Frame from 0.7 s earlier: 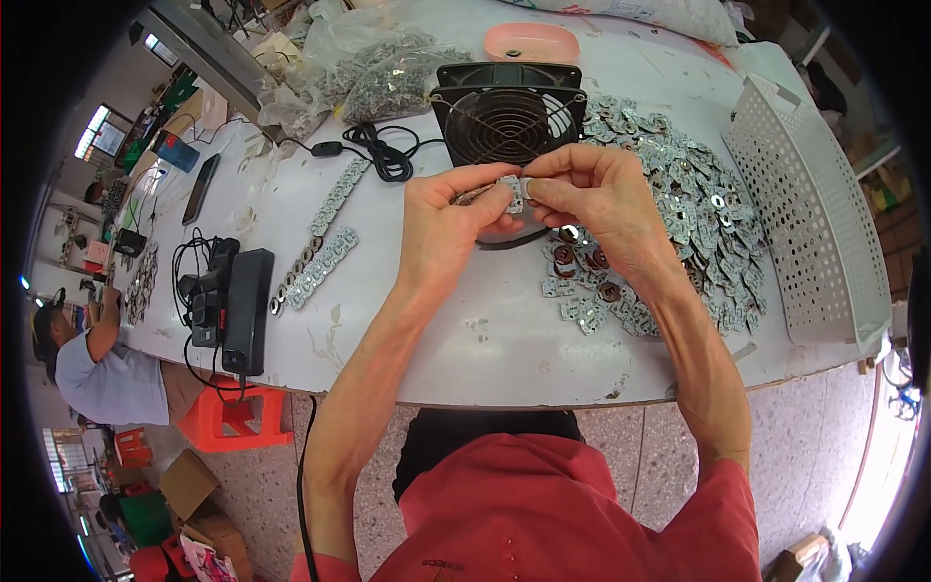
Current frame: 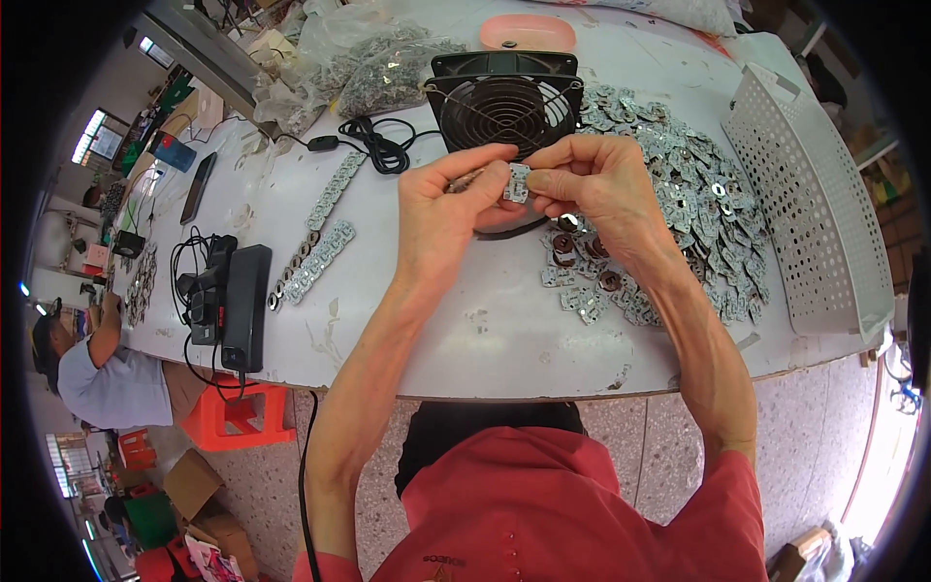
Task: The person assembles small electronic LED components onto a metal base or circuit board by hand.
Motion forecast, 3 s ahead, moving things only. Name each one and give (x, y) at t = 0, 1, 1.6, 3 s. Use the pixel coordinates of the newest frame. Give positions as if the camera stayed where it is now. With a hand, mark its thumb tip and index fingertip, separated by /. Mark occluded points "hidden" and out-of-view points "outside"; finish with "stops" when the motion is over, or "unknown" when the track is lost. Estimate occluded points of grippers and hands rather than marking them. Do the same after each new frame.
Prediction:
small silver metal plate: (516, 183) (519, 190) (521, 177) (574, 131)
bunch of small metal components: (461, 182) (462, 192) (462, 190) (535, 235)
left hand: (503, 174)/(512, 158) (503, 185)/(512, 173) (504, 181)/(508, 169) (561, 228)/(575, 186)

